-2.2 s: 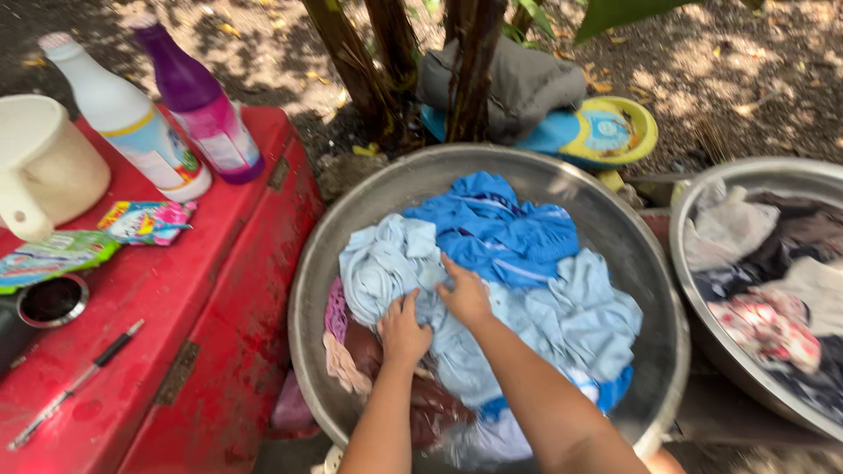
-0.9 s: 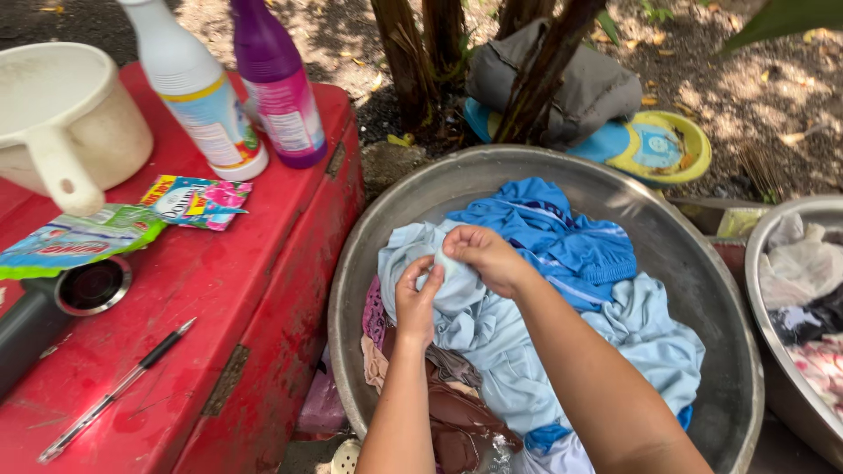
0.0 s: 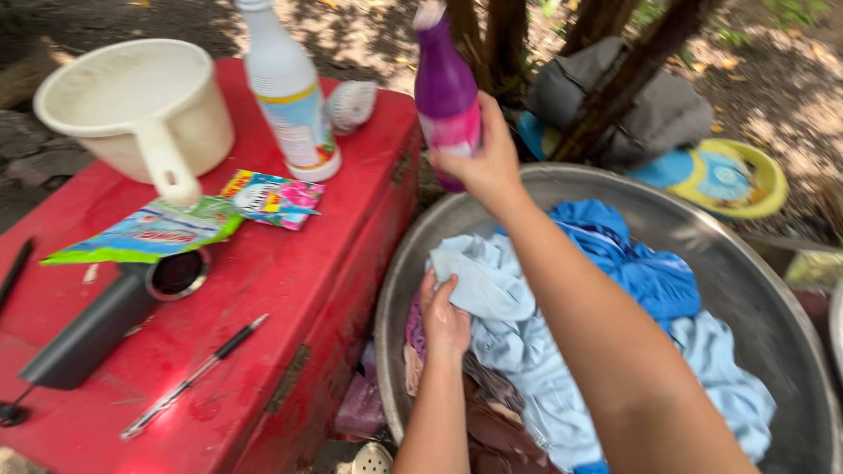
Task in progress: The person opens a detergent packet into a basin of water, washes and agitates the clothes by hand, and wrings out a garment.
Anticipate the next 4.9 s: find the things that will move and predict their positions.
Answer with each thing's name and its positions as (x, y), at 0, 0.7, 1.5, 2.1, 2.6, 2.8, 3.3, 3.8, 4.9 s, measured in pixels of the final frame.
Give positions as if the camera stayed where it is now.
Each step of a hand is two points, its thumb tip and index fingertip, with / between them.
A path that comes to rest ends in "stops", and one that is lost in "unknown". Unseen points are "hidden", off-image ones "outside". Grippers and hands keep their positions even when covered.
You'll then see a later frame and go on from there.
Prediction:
purple bottle with pink label: (447, 103) (512, 190) (357, 90) stops
white bleach bottle: (290, 95) (290, 95) (290, 95) (352, 105) (557, 244) (541, 244) (531, 235) (491, 227) (306, 117)
light blue garment: (507, 316) (521, 328) (510, 259) (498, 342) (539, 358) (535, 356) (529, 358) (536, 347) (508, 329)
right hand: (434, 152)/(468, 93) (495, 236)/(514, 184) (279, 138)/(325, 50) (317, 140)/(378, 40) (522, 270)/(489, 236) (507, 268)/(475, 249) (503, 258)/(469, 244) (489, 262)/(487, 202) (482, 207)/(483, 205)

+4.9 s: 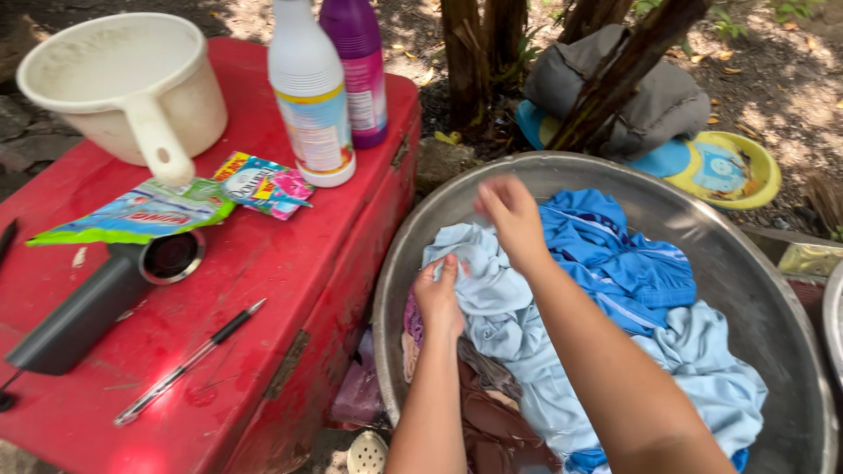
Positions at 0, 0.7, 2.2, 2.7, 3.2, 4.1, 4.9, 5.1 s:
light blue garment: (507, 316) (538, 340) (567, 331) (589, 332) (603, 339) (572, 329) (594, 337) (584, 330)
left hand: (451, 257)/(453, 256) (494, 282)/(504, 282) (809, 370)/(792, 366) (823, 352)/(811, 365) outside (816, 353)/(796, 363) (819, 346)/(826, 361) (821, 343)/(811, 353)
right hand: (484, 194)/(484, 192) (499, 292)/(502, 283) (770, 379)/(774, 379) outside/(839, 368) outside (814, 367)/(802, 367) outside/(840, 366) (823, 359)/(815, 361)

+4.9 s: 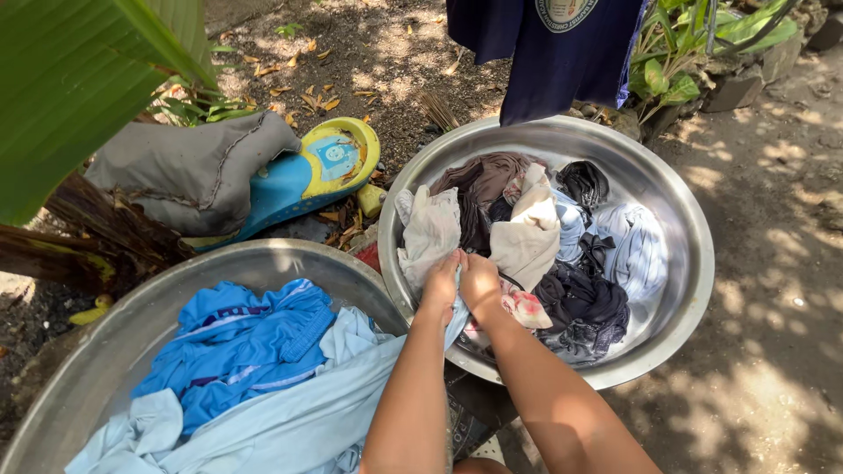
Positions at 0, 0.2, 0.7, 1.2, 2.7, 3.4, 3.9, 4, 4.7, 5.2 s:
left hand: (439, 258)/(454, 261) (439, 254)/(451, 257) (442, 259)/(444, 267) (448, 256)/(456, 266) (434, 251)/(446, 264) (458, 278)/(450, 289) (430, 256)/(437, 259) (430, 255)/(440, 260) (436, 255)/(451, 267) (446, 262)/(440, 267)
right hand: (457, 253)/(457, 262) (442, 269)/(447, 269) (461, 253)/(444, 271) (459, 250)/(453, 265) (447, 264)/(450, 278) (447, 275)/(445, 290) (450, 257)/(442, 262) (441, 259)/(437, 269) (448, 255)/(447, 267) (457, 260)/(446, 279)

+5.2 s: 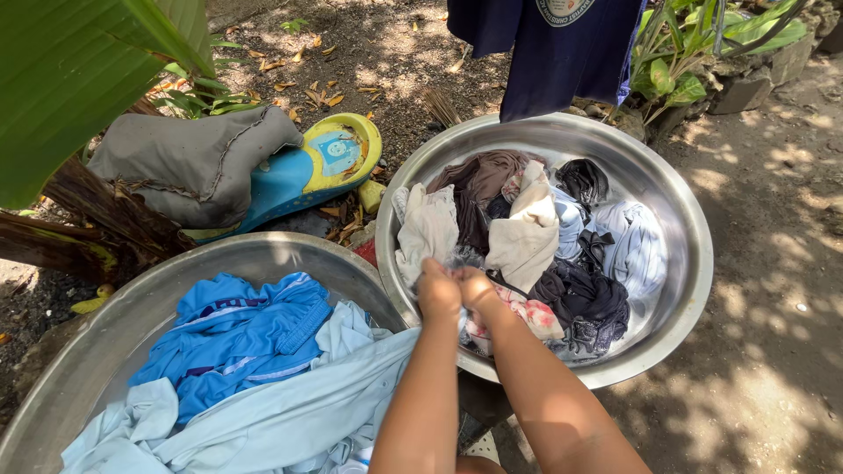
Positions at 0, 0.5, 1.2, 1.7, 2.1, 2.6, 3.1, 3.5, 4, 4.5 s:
left hand: (447, 263)/(441, 268) (444, 263)/(453, 265) (437, 257)/(452, 269) (455, 271)/(450, 271) (448, 275)/(452, 268) (436, 259)/(440, 253) (444, 261)/(442, 258) (453, 282)/(444, 284) (437, 259)/(452, 259) (460, 282)/(442, 279)
right hand: (458, 260)/(447, 280) (452, 266)/(457, 257) (465, 252)/(464, 254) (451, 275)/(448, 278) (452, 276)/(443, 279) (441, 261)/(433, 262) (497, 243)/(468, 269) (462, 276)/(462, 285) (441, 269)/(442, 249) (453, 280)/(451, 286)

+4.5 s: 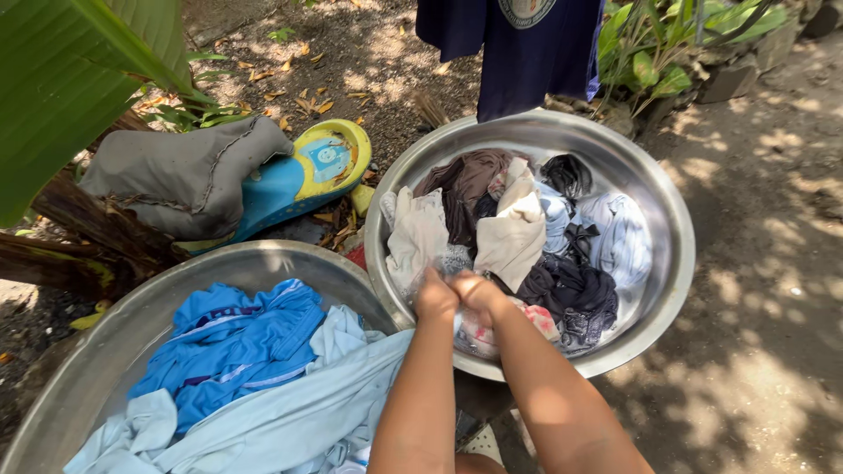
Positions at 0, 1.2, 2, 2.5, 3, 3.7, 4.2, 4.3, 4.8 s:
light blue garment: (270, 416) (248, 435) (243, 454) outside outside (234, 462) outside outside (236, 466)
left hand: (453, 276)/(434, 275) (446, 310)/(417, 264) (440, 308)/(408, 271) (120, 451)/(129, 436) outside/(96, 467) (154, 424)/(147, 429) outside outside outside
right hand: (445, 275)/(444, 281) (442, 267)/(427, 263) (490, 244)/(458, 270) (195, 394)/(201, 384) (129, 430)/(132, 410) (165, 413)/(181, 382) (197, 466)/(201, 433) outside/(193, 471) outside/(164, 458)

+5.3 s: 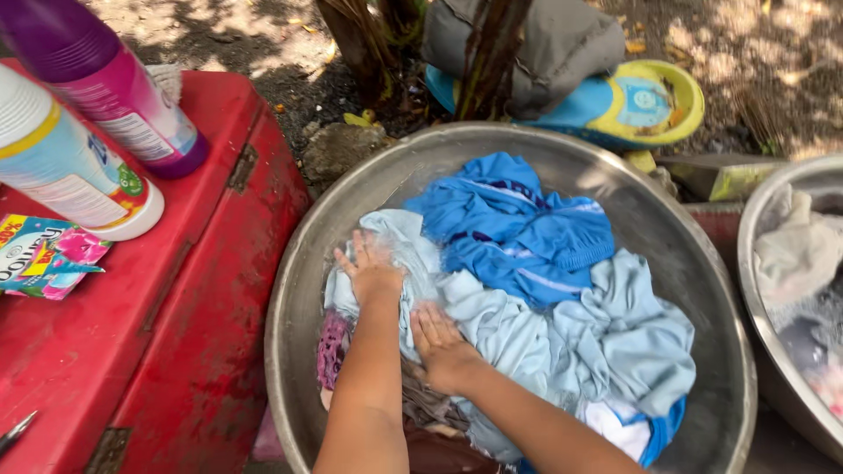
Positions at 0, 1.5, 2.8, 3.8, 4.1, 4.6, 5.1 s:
light blue garment: (454, 313) (446, 313) (421, 312) (407, 329) stops
bright blue garment with stripes: (514, 229) (514, 229) (521, 238) (501, 287) (500, 277) (519, 265) (530, 286)
left hand: (405, 273)/(390, 244) (421, 304)/(414, 273) (532, 235)/(536, 209) (510, 282)/(493, 257) (514, 299)/(488, 246) (508, 255)/(493, 211) (509, 308)/(508, 287)
right hand: (406, 362)/(417, 308) (505, 437)/(490, 332) (542, 371)/(540, 327) (535, 266)/(553, 269) (533, 280)/(554, 271) (552, 305)/(567, 281) (578, 285)/(567, 281)

